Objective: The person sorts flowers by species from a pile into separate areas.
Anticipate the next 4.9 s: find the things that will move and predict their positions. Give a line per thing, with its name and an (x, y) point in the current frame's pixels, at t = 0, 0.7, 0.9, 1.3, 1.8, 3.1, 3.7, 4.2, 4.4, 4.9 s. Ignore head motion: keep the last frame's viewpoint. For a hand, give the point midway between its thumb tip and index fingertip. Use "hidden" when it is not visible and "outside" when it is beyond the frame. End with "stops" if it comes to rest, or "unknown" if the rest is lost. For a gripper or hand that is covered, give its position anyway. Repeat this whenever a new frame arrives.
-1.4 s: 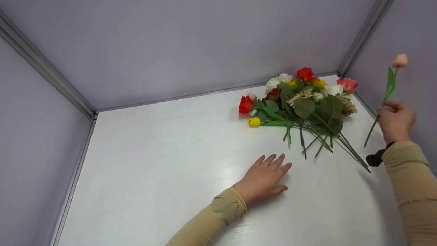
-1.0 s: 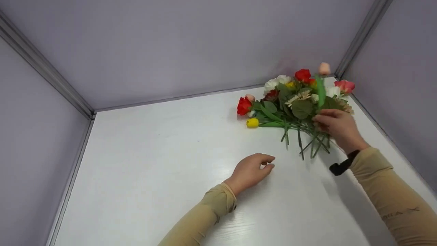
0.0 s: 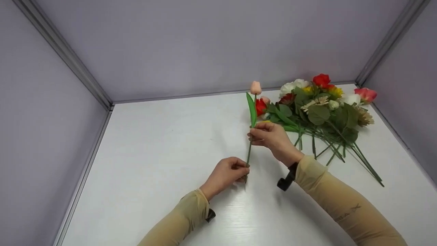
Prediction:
pale pink tulip: (251, 133) (223, 130) (198, 129) (135, 135) (130, 136) stops
left hand: (250, 167) (218, 153) (192, 150) (134, 151) (126, 153) (227, 152) (291, 184) (306, 192) stops
right hand: (251, 128) (234, 133) (226, 139) (207, 153) (204, 158) (296, 125) (338, 128) (344, 137) stops

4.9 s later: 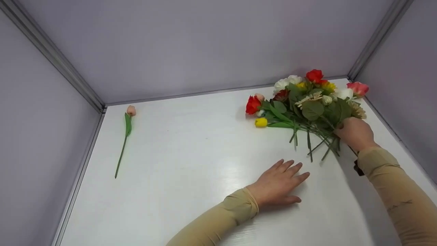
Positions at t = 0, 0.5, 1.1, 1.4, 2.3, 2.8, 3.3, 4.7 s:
beige sunflower with leaves: (330, 124) (334, 122) (307, 121) (275, 123) (251, 130) (212, 129) (169, 128) (174, 132)
left hand: (304, 185) (300, 183) (288, 164) (271, 158) (250, 158) (211, 153) (172, 150) (175, 148)
right hand: (340, 133) (340, 131) (304, 121) (273, 123) (249, 128) (238, 135) (211, 145) (225, 142)

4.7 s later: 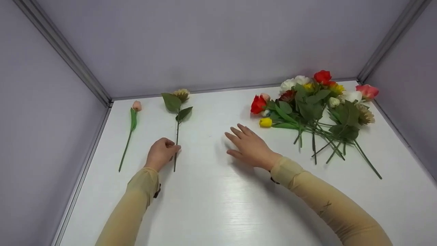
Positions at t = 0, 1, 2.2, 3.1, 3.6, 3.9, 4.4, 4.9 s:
beige sunflower with leaves: (348, 124) (347, 121) (354, 120) (273, 116) (256, 121) (253, 122) (249, 124) (198, 115)
left hand: (179, 144) (276, 163) (300, 185) (265, 149) (252, 148) (250, 147) (246, 147) (194, 134)
right hand: (228, 141) (340, 127) (347, 124) (276, 113) (258, 117) (254, 119) (250, 120) (239, 126)

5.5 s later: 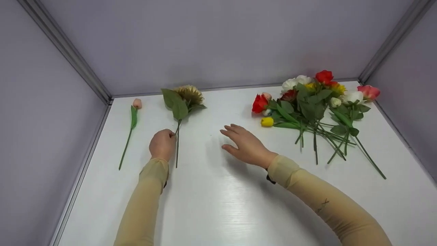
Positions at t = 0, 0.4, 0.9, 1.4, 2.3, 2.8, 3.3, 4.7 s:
white tulip: (354, 135) (354, 135) (354, 135) (354, 135) (354, 135) (355, 136) (355, 135) (256, 114)
left hand: (176, 136) (176, 137) (175, 129) (213, 128) (287, 172) (306, 188) (303, 188) (254, 149)
right hand: (223, 138) (222, 141) (230, 137) (267, 118) (360, 120) (356, 134) (353, 134) (254, 120)

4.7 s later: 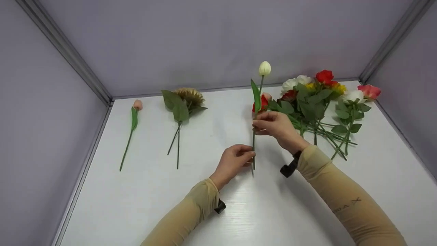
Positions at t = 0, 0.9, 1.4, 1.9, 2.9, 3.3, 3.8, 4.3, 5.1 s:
white tulip: (256, 115) (247, 120) (182, 115) (122, 127) (120, 138) (126, 136) stops
left hand: (255, 150) (243, 147) (181, 137) (126, 145) (123, 153) (124, 152) (131, 136) (201, 132) (289, 182)
right hand: (254, 121) (246, 122) (228, 132) (204, 150) unknown

